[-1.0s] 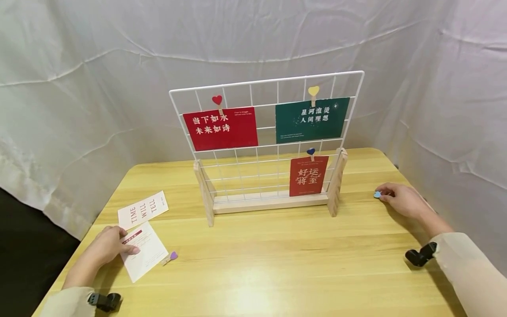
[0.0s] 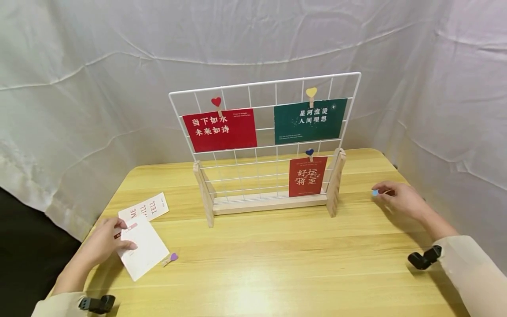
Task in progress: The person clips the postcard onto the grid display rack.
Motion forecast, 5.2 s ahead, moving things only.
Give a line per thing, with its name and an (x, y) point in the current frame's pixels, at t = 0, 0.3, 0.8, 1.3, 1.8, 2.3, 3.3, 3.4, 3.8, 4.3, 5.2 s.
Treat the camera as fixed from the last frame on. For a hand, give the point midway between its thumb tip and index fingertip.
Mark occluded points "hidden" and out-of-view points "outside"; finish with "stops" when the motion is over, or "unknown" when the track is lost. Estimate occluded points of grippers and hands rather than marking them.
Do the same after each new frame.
white postcard with red header stripe: (141, 247) (140, 244) (139, 237) (149, 233) (160, 225) (177, 221) (211, 216) (216, 217) (226, 214) (238, 209) (253, 198)
light blue heart clothespin: (375, 193) (373, 192) (370, 188) (368, 186) (363, 182) (355, 182) (343, 180) (341, 180) (334, 182) (324, 180) (307, 174)
left hand: (133, 238) (133, 233) (134, 217) (140, 210) (153, 204) (167, 201) (204, 196) (208, 197) (220, 196) (232, 191) (245, 180)
right hand: (376, 191) (374, 190) (371, 187) (367, 185) (362, 182) (354, 181) (340, 181) (339, 181) (333, 182) (324, 181) (308, 175)

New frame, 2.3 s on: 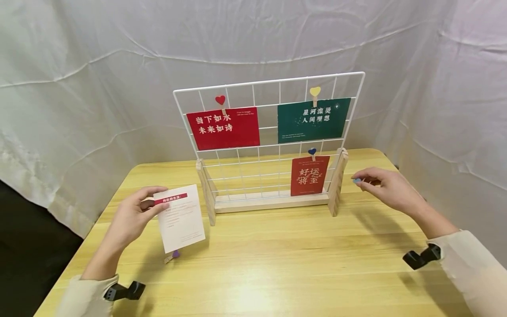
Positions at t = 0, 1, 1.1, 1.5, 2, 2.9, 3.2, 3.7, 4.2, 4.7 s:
white postcard with red header stripe: (180, 218) (214, 214) (218, 215) (228, 212) (241, 207) (255, 197) (257, 193) (263, 186) (269, 185) (270, 181)
light blue heart clothespin: (357, 181) (345, 179) (343, 179) (336, 181) (326, 179) (309, 174) (303, 173) (296, 171) (290, 167) (283, 164)
left hand: (170, 199) (207, 195) (211, 195) (222, 194) (235, 190) (247, 179) (250, 176) (256, 170) (262, 169) (264, 168)
right hand: (356, 181) (343, 180) (341, 180) (335, 182) (326, 181) (310, 174) (305, 174) (296, 170) (291, 166) (283, 163)

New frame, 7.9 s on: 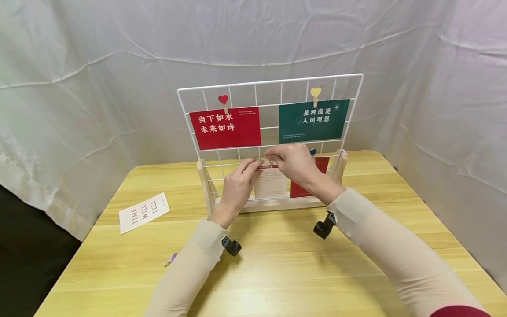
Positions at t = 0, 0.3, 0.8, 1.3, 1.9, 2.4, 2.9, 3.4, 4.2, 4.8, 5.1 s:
left hand: (264, 166) (263, 167) (263, 169) (258, 173) (249, 184) (233, 193) (203, 194) (172, 195) (153, 207) (151, 207) (148, 208)
right hand: (268, 156) (268, 156) (266, 157) (267, 157) (267, 157) (257, 165) (238, 185) (215, 212) (192, 242) (178, 248) (172, 251)

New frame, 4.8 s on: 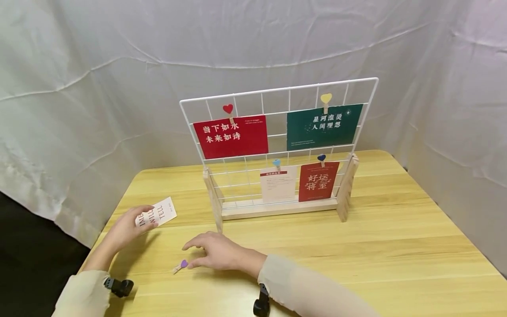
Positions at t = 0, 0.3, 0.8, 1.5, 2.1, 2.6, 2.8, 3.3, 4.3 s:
TIME WILL TELL postcard: (155, 216) (155, 216) (153, 218) (152, 219) (150, 223) (146, 225) (147, 223) (146, 223) (149, 228)
purple heart clothespin: (181, 266) (181, 266) (181, 266) (179, 267) (182, 268) (185, 268) (187, 265) (194, 254) (205, 234)
left hand: (157, 215) (154, 216) (153, 216) (148, 218) (146, 221) (143, 219) (143, 219) (139, 213) (142, 200)
right hand: (186, 258) (181, 261) (179, 265) (180, 266) (183, 268) (186, 266) (188, 265) (195, 256) (206, 234)

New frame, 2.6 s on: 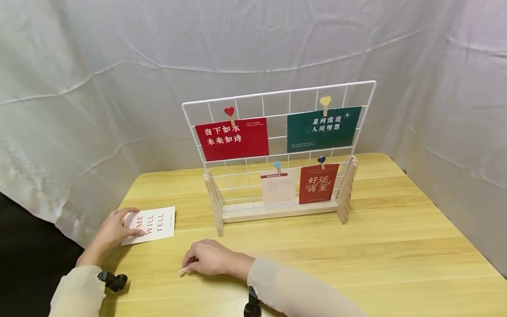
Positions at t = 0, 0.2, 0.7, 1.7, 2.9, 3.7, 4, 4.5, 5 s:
TIME WILL TELL postcard: (149, 225) (150, 224) (149, 222) (152, 224) (182, 221) (209, 214) (214, 210) (226, 203) (233, 199)
purple heart clothespin: (185, 270) (188, 267) (195, 257) (207, 236) (220, 221) (231, 204) (234, 199) (238, 191) (240, 185)
left hand: (144, 222) (144, 222) (139, 215) (143, 202) (174, 202) (203, 193) (210, 190) (220, 184) (228, 181)
right hand: (186, 269) (189, 268) (196, 259) (207, 236) (218, 223) (230, 204) (233, 198) (238, 189) (241, 181)

